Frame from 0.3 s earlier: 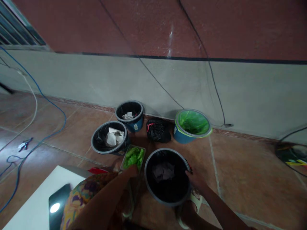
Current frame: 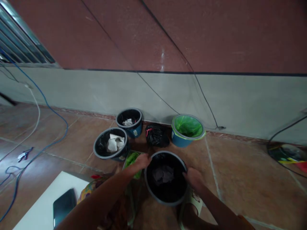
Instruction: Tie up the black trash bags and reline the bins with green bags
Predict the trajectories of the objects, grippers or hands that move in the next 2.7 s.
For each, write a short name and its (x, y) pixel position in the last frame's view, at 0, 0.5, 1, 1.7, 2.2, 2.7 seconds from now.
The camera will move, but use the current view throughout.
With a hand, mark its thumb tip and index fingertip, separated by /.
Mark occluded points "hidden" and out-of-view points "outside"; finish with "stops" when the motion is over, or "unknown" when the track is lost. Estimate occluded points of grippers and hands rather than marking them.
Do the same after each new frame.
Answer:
gray plastic bin rim ring: (166, 178) (168, 180) (174, 150) (193, 137) (189, 127) (189, 127)
left hand: (149, 161)/(148, 163) (149, 164)/(150, 164) (154, 146)/(152, 147) (166, 147)/(167, 146) (164, 148)/(165, 148) (163, 151)/(163, 150)

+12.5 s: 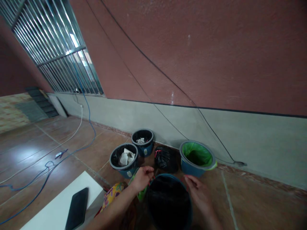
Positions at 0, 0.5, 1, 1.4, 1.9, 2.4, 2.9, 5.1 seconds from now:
black trash bag with red drawstring: (169, 202) (167, 199) (165, 194) (167, 197) (165, 199) (166, 196) (167, 200) (168, 200)
left hand: (154, 174)/(155, 173) (169, 174)/(176, 174) (166, 176)/(171, 170) (170, 177)/(171, 186) (169, 174)/(171, 181) (175, 181)/(173, 186) (176, 182)/(177, 195) unknown
right hand: (185, 176)/(183, 177) (171, 172)/(170, 173) (170, 168)/(170, 173) (183, 165)/(184, 168) (170, 176)/(168, 179) (170, 166)/(168, 167) (173, 166)/(172, 167) (179, 184)/(177, 188)

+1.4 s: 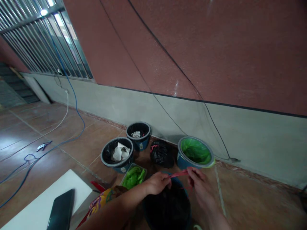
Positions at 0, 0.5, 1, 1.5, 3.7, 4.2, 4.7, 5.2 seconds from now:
left hand: (170, 180)/(171, 190) (170, 176)/(171, 184) (175, 184)/(173, 188) (177, 186)/(177, 199) unknown
right hand: (187, 168)/(187, 170) (172, 181)/(169, 184) (173, 171)/(170, 171) (174, 168)/(173, 168) (179, 186)/(177, 191) unknown

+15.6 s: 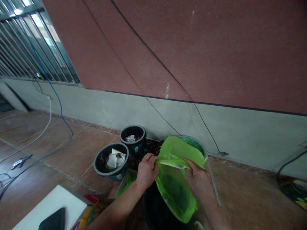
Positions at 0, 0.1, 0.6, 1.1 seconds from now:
green trash bag: (177, 176) (179, 176) (183, 183) (181, 180)
left hand: (155, 164)/(160, 160) (158, 166)/(161, 161) (147, 157)/(152, 154) (157, 163)/(163, 159)
right hand: (189, 169)/(182, 159) (187, 169)/(180, 160) (213, 169)/(208, 166) (171, 170)/(170, 157)

